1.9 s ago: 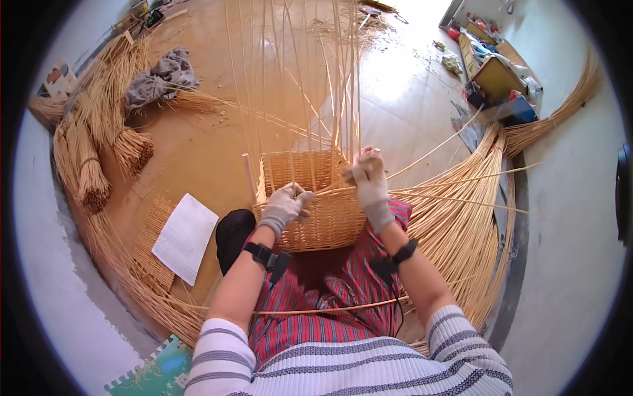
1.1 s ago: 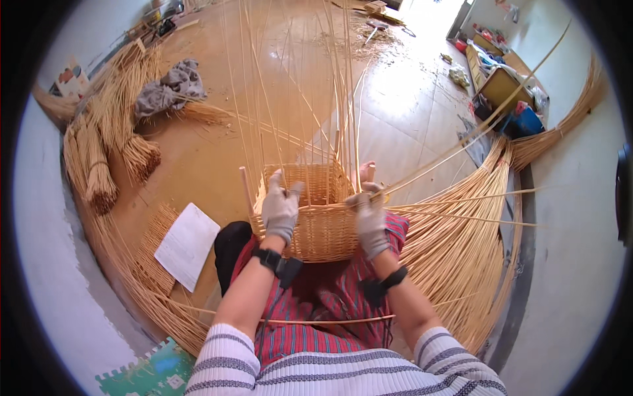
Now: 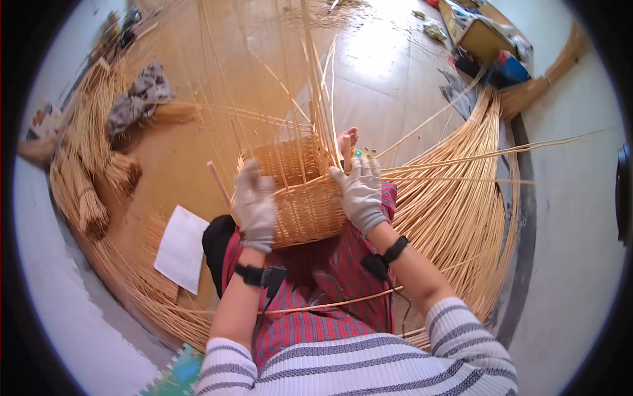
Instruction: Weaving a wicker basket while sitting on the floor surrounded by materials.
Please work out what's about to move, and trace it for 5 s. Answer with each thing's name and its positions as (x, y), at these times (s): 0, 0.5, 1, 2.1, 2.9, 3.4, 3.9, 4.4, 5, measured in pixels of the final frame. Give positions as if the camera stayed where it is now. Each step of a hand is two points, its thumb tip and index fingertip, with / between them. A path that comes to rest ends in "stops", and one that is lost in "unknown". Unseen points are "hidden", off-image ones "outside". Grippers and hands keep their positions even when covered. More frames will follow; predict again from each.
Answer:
partly woven wicker basket: (295, 193) (279, 227) (286, 219) (293, 213) (291, 208) stops
single long wicker strand: (331, 305) (331, 305) (331, 305) (355, 295) (402, 184) (397, 194) (341, 110) (389, 183) (392, 186)
left hand: (260, 177)/(246, 164) (254, 236)/(275, 260) (333, 176)/(329, 155) (290, 223)/(289, 205) (302, 206)/(296, 191) (307, 196)/(299, 178) (337, 189)/(336, 198) (342, 187)/(332, 162) (360, 204)/(345, 169)
right hand: (338, 189)/(338, 169) (330, 203)/(353, 181) (331, 177)/(333, 164) (337, 303)/(338, 296) (422, 181)/(421, 179) (392, 191)/(392, 192) (343, 135)/(341, 121) (385, 177)/(390, 170) (416, 175)/(402, 180)

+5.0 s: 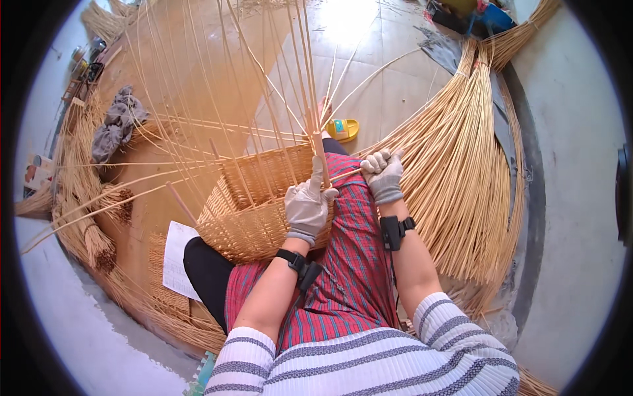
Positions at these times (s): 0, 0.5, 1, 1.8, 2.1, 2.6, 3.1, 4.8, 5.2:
single long wicker strand: (371, 166) (336, 193) (205, 212) (153, 186) (124, 195) hidden hidden hidden hidden
left hand: (340, 191)/(316, 155) (333, 188)/(322, 158) (242, 185)/(253, 178) (267, 171)/(260, 155) (267, 213)/(263, 197) (282, 215)/(275, 194) (280, 215)/(275, 194) (289, 222)/(274, 194) (289, 215)/(273, 188)
right hand: (404, 146)/(387, 155) (347, 196)/(335, 190) (305, 182)/(320, 163) (323, 160)/(327, 153) (314, 181)/(322, 162) (294, 186)/(308, 180) (298, 201)/(307, 180) (300, 199)/(304, 183) (295, 188)/(303, 175)

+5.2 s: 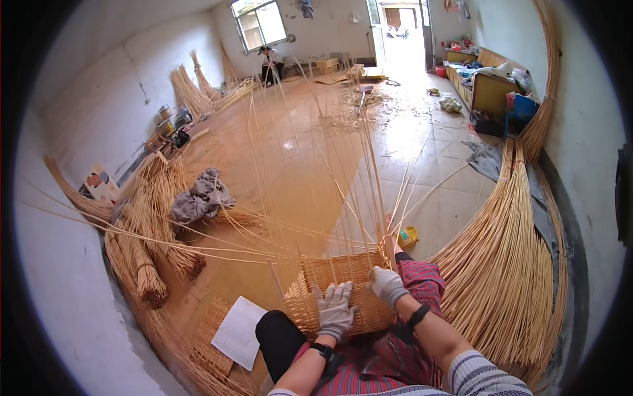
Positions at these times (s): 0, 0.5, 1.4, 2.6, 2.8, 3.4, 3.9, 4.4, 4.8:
left hand: (359, 305)/(350, 282) (367, 320)/(358, 296) (369, 351)/(369, 342) (378, 344)/(383, 346) (416, 362)/(419, 367) (411, 358)/(415, 367) stops
right hand: (366, 285)/(374, 276) (368, 287)/(374, 274) (373, 289)/(378, 275) (432, 299)/(431, 294) (442, 325)/(443, 325) (441, 328)/(447, 329) (468, 344)/(471, 341) (441, 330)/(445, 330) (443, 329)/(451, 325)

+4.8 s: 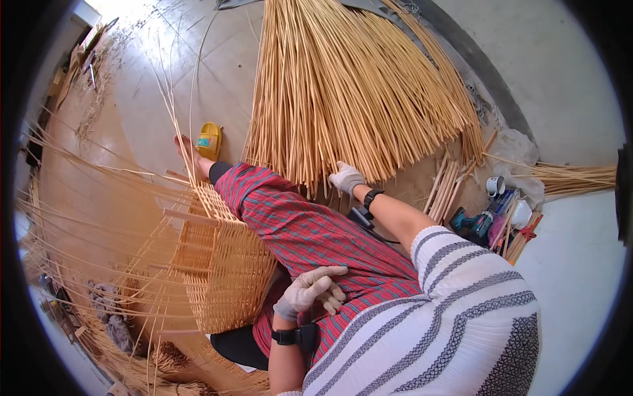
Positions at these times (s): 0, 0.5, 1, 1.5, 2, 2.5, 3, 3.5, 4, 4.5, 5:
small bunch of wicker strands: hidden hidden hidden hidden hidden (330, 112) (308, 188) (305, 181) (299, 184) (298, 184) (303, 190)
left hand: (328, 278)/(343, 271) (327, 278)/(342, 270) (328, 278)/(343, 270) (328, 279)/(343, 270) (328, 279)/(344, 270) (327, 278)/(344, 267) (309, 261)/(320, 229) (321, 259)/(323, 242) (309, 258)/(315, 245) (306, 258)/(317, 241) (313, 261)/(327, 237)
right hand: (334, 176)/(337, 162) (369, 158)/(367, 140) (349, 165)/(355, 151) (346, 166)/(346, 157) (342, 170)/(347, 163) (344, 161)/(343, 160) (310, 296)/(307, 300) (363, 153)/(368, 143) (360, 160)/(367, 154) (366, 149)/(364, 152) (314, 312)/(322, 319)

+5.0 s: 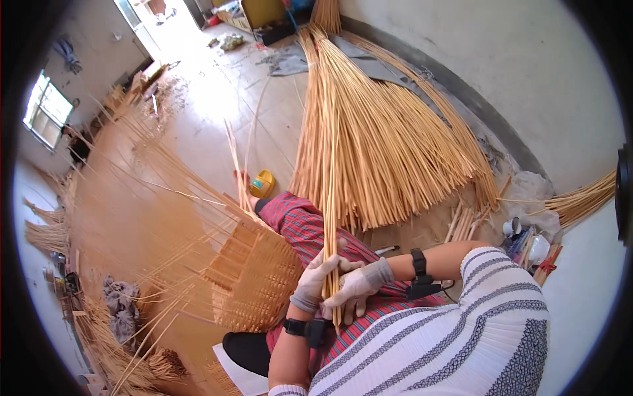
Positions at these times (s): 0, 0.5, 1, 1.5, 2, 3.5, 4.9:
small bunch of wicker strands: (329, 203) (304, 211) (352, 193) (358, 244) (336, 279) (340, 302) (339, 301)
single long wicker strand: hidden hidden hidden hidden (229, 322) (242, 237) (173, 233)
left hand: (330, 256)/(345, 245) (322, 335)/(322, 315) (302, 304)/(295, 292) (271, 348)/(265, 345) (274, 315)/(268, 311) (329, 335)/(320, 323) (247, 254)/(256, 259)
right hand: (325, 303)/(332, 319) (294, 165)/(270, 173) (330, 335)/(293, 357) (344, 292)/(341, 285) (322, 277)/(297, 270) (274, 224)/(270, 215) (208, 218)/(191, 199)

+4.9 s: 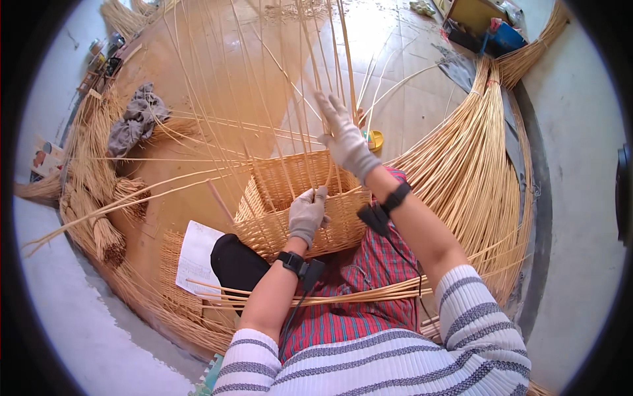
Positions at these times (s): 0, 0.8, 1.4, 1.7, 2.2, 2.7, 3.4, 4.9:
single long wicker strand: (331, 124) (377, 158) (437, 209) (437, 209) (385, 190) (376, 182) (307, 154) (427, 178)
single long wicker strand: hidden hidden (382, 253) (399, 196) (406, 188) (410, 187) (418, 173) (437, 172)
left hand: (325, 189)/(325, 200) (313, 195)/(302, 186) (288, 236)/(286, 229) (290, 224)/(287, 221) (272, 217)/(261, 200) (309, 200)/(307, 202) (307, 198)/(306, 207) (332, 180)/(329, 177)
right hand: (328, 129)/(332, 98) (371, 250)/(368, 241) (362, 252)/(364, 246) (355, 228)/(352, 215) (412, 181)/(412, 178) (396, 180)/(398, 179) (328, 136)/(327, 120) (409, 166)/(411, 163)

